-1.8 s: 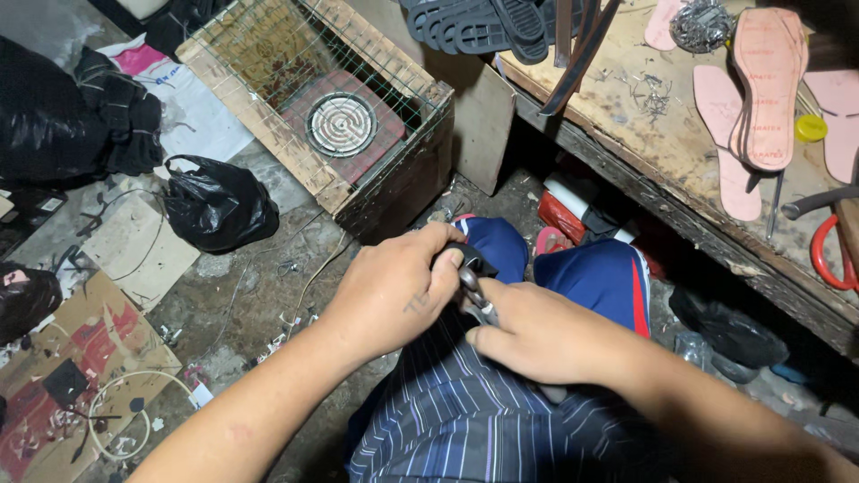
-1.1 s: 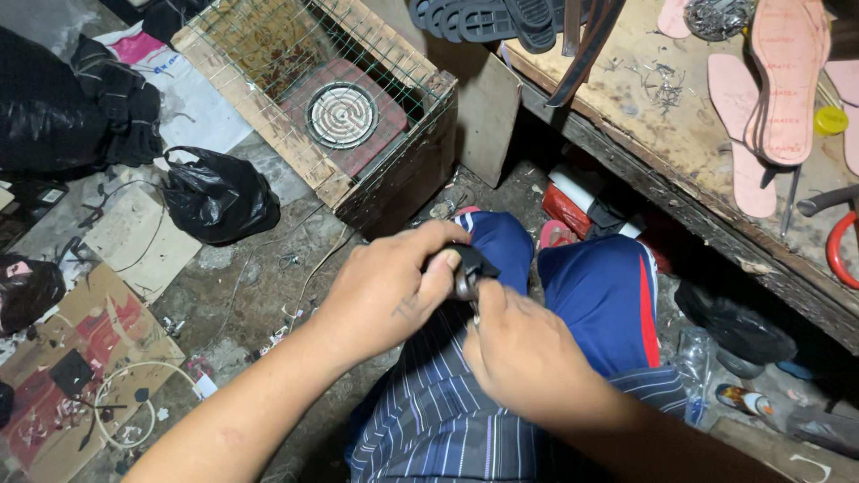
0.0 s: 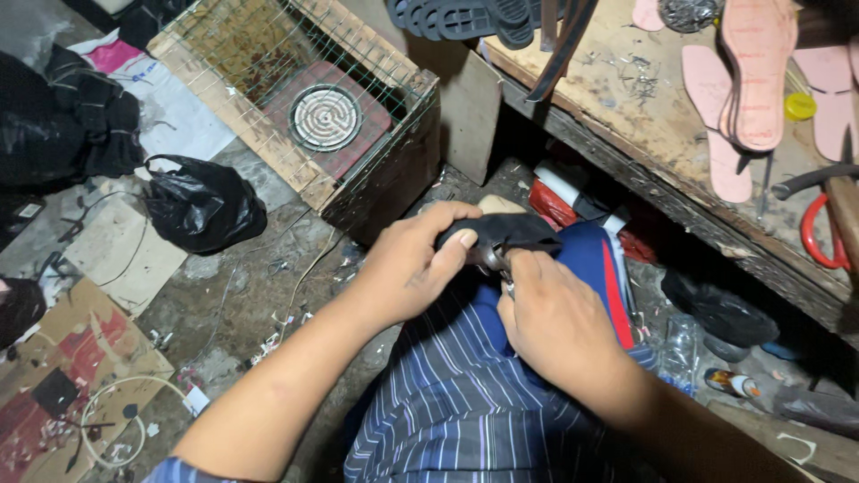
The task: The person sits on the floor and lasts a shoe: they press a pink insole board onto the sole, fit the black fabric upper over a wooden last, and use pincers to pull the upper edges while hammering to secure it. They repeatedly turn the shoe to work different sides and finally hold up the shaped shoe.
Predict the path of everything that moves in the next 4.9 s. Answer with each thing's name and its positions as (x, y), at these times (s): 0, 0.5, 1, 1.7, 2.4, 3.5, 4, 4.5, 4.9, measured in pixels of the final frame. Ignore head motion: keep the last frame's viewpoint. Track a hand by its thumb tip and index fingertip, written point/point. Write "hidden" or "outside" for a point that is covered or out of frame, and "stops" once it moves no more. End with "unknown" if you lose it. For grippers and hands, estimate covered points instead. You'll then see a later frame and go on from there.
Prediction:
black shoe upper on wooden last with pink insole: (499, 231) (500, 247) (505, 251) (501, 248) (499, 249) (505, 265) (512, 259) (508, 264) (505, 263)
metal pincers with grey handles: (499, 271) (498, 291) (525, 309) (499, 284) (495, 285) (600, 370) stops
wooden-handled cobbler's hammer: (846, 215) (846, 215) (846, 215) (846, 215) (846, 215) (846, 215) (832, 225) (552, 253) (534, 238)
left hand: (469, 242)/(474, 220) (476, 255)/(478, 233) (482, 265)/(482, 239) (484, 260)/(476, 239) (480, 268)/(465, 248) (474, 289)/(451, 275) (478, 244)/(477, 220) (485, 249)/(482, 238) (483, 250)/(483, 238)
right hand: (504, 299)/(514, 275) (491, 315)/(489, 290) (511, 323)/(498, 298) (500, 296)/(505, 271) (494, 300)/(511, 297) (710, 294)/(737, 270) (748, 292)/(753, 294) (545, 300)/(561, 276) (543, 303)/(557, 293)

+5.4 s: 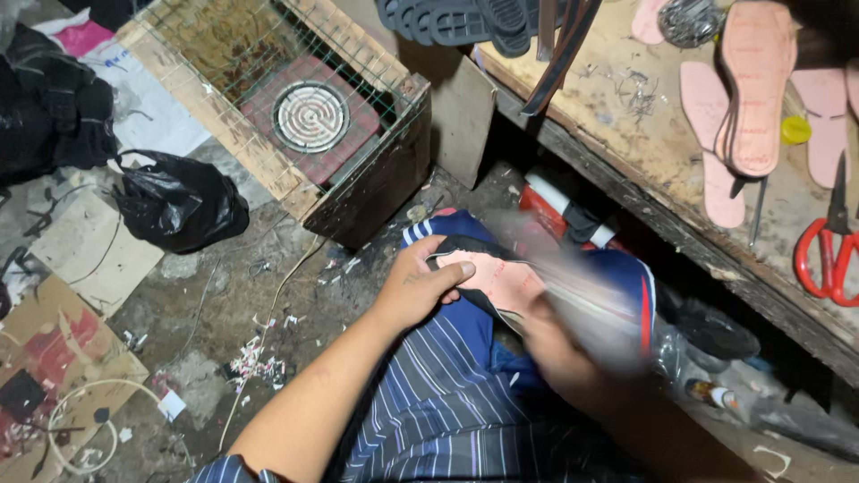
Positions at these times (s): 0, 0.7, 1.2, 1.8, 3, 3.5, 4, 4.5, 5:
black shoe upper on wooden last with pink insole: (497, 282) (474, 279) (543, 264) (506, 305) (502, 291) (576, 293) (575, 305) (494, 303) (488, 300)
metal pincers with grey handles: (589, 404) (589, 404) (599, 396) (677, 343) (639, 309) (625, 314) (618, 320) (622, 324) (611, 320)
wooden-handled cobbler's hammer: (570, 302) (791, 190) (780, 216) stops
left hand: (468, 267)/(469, 250) (480, 246)/(484, 202) (550, 251)/(555, 200) (608, 335)/(630, 280) (594, 303)/(626, 262) (585, 303)/(608, 260) (590, 301)/(611, 276) (589, 319)/(611, 287) (586, 302)/(593, 275)
right hand: (503, 311)/(525, 288) (761, 238)/(812, 234) (582, 411)/(598, 378) (636, 363)/(661, 311) (616, 327)/(636, 302) (590, 312)/(599, 302) (581, 346)/(605, 335) (602, 338)/(613, 324) (590, 349)/(608, 334)

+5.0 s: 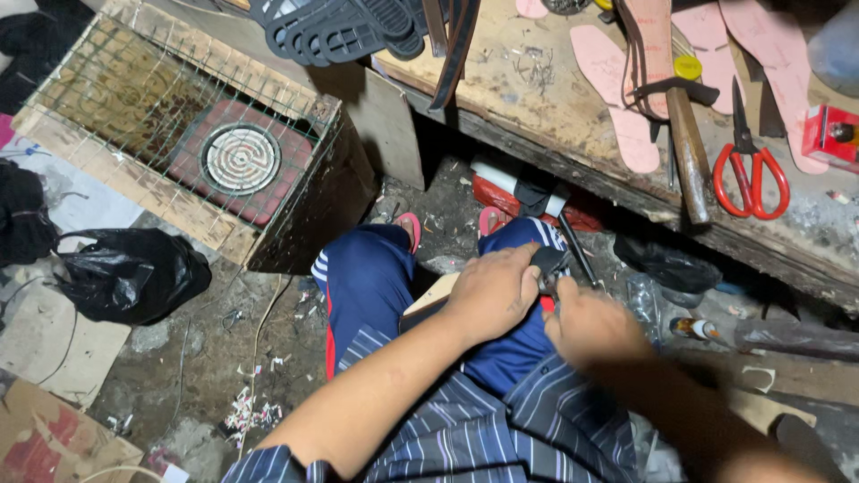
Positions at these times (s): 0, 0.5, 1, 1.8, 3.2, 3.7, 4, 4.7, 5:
black shoe upper on wooden last with pink insole: (443, 295) (445, 297) (445, 293) (455, 297) stops
metal pincers with grey handles: (554, 286) (563, 286) (576, 301) (580, 300) (562, 304) (561, 306) (581, 322) (560, 314) (579, 324)
left hand: (534, 274)/(536, 246) (543, 280)/(534, 264) (550, 291)/(542, 269) (564, 295)/(553, 282) (555, 291)/(549, 277) (553, 296)/(552, 277) (557, 310)/(556, 288) (553, 301)/(554, 281) (553, 312)/(554, 288)
right hand: (554, 318)/(568, 299) (565, 308)/(575, 297) (577, 320)/(580, 302) (579, 318)/(589, 307) (563, 323)/(575, 308) (562, 322)/(572, 308) (577, 335)/(584, 319) (560, 324)/(569, 317) (569, 333)/(574, 335)

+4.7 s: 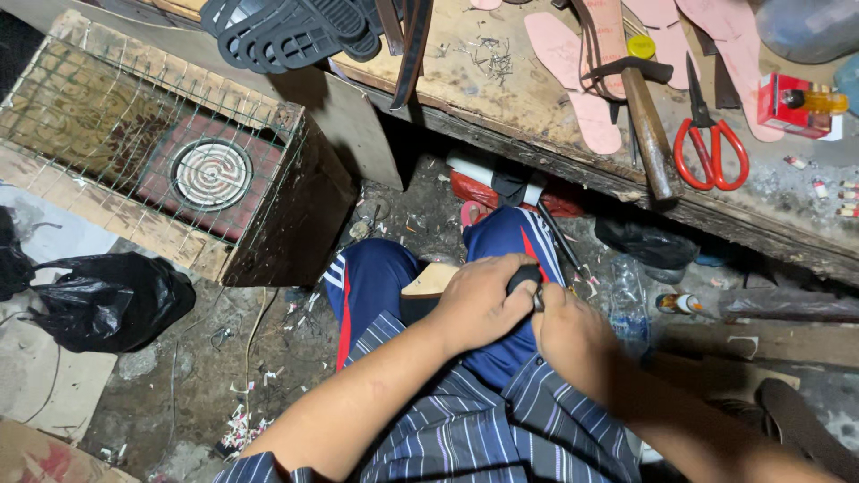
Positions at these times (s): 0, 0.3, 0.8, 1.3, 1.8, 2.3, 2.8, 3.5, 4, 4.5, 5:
black shoe upper on wooden last with pink insole: (435, 290) (437, 293) (435, 291) (434, 289) (432, 288) (433, 284) (499, 260) (466, 282) (461, 286) stops
metal pincers with grey handles: (538, 301) (557, 309) (547, 304) (535, 298) (543, 303) (542, 304) (533, 355) (727, 152) stops
wooden-handled cobbler's hammer: (647, 129) (647, 129) (647, 129) (647, 129) (647, 129) (647, 129) (647, 129) (644, 114) (520, 235) (539, 193) (575, 220)
left hand: (529, 288)/(528, 268) (530, 299)/(529, 276) (525, 297)/(526, 273) (523, 290)/(523, 269) (518, 296)/(521, 269) (518, 292)/(523, 267) (512, 260)/(508, 238) (468, 203)/(471, 191) (425, 170)/(478, 211) (426, 169)/(477, 213) (415, 166)/(473, 210)
right hand: (541, 310)/(550, 302) (549, 318)/(556, 320) (541, 321)/(543, 303) (533, 315)/(541, 296) (534, 327)/(541, 305) (526, 333)/(555, 340) (503, 350)/(507, 353) (632, 166)/(669, 130) (557, 281)/(555, 274) (571, 267)/(573, 269) (527, 260)/(544, 260)

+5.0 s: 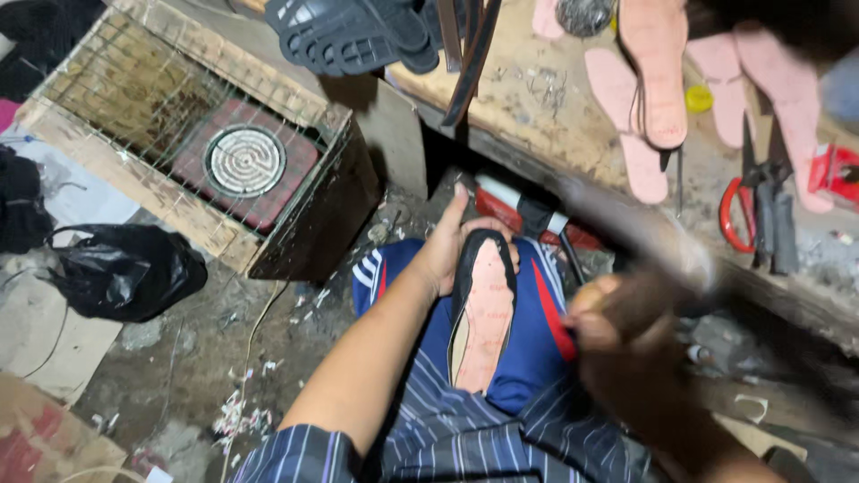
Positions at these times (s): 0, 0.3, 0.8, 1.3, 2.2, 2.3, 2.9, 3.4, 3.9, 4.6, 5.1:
black shoe upper on wooden last with pink insole: (483, 311) (484, 311) (479, 310) (449, 270) (474, 305) (475, 312) (473, 312) (474, 306) (473, 306) (469, 278) (433, 285)
wooden-handled cobbler's hammer: (638, 282) (587, 310) (536, 306) (614, 324) (643, 344) (749, 350) (598, 343) (671, 371) (592, 355) (707, 259) (543, 328)
left hand: (456, 187)/(507, 238) (454, 185)/(510, 231) (456, 195)/(500, 233) (480, 286)/(477, 245) (497, 309)/(516, 277) (492, 314)/(514, 287) (493, 318)/(514, 289) (492, 309)/(514, 289) (493, 303)/(510, 286) (464, 299)/(475, 234) (432, 308)/(436, 246)
right hand: (562, 300)/(577, 300) (547, 325)/(568, 291) (551, 344)/(565, 325) (615, 335)/(613, 284) (630, 371)/(630, 363) (656, 386)/(662, 380) (587, 378)/(608, 361) (608, 382)/(616, 375) (577, 381)/(596, 361) (665, 293)/(670, 278) (566, 342)/(575, 268)

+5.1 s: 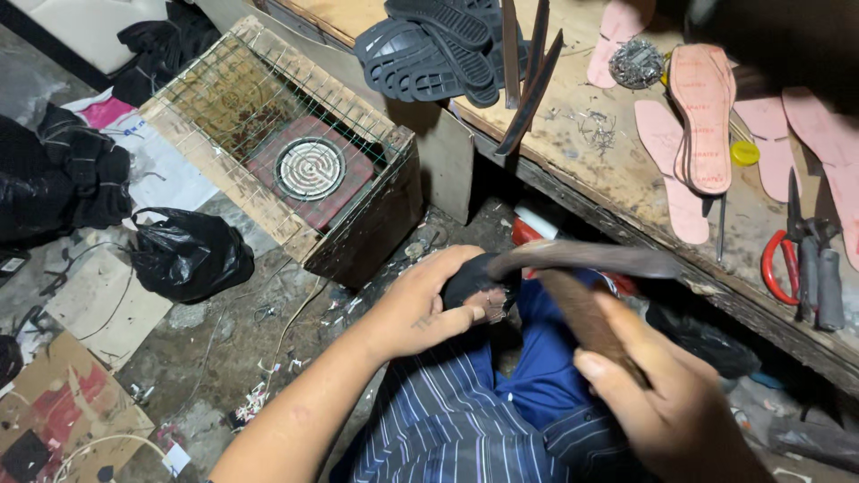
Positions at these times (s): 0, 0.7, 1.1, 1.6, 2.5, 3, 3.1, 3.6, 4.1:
black shoe upper on wooden last with pink insole: (478, 293) (489, 308) (508, 239) (450, 250) (504, 346) (513, 351) (517, 351) (520, 354) (501, 348)
wooden-handled cobbler's hammer: (588, 319) (662, 354) (730, 244) (755, 213) stops
left hand: (475, 313)/(484, 258) (551, 333)/(564, 291) (514, 254)/(503, 218) (418, 230)/(409, 214) (487, 321)/(500, 280) (504, 311)/(509, 284) (506, 309)/(511, 287) (517, 310)/(518, 284) (522, 340)/(520, 262)
right hand: (599, 361)/(613, 293) (650, 393)/(679, 346) (718, 281)/(748, 242) (592, 280)/(596, 262) (540, 318)/(535, 281) (550, 293)/(557, 293) (554, 289)/(559, 287) (546, 299)/(549, 293) (550, 317)/(542, 290)

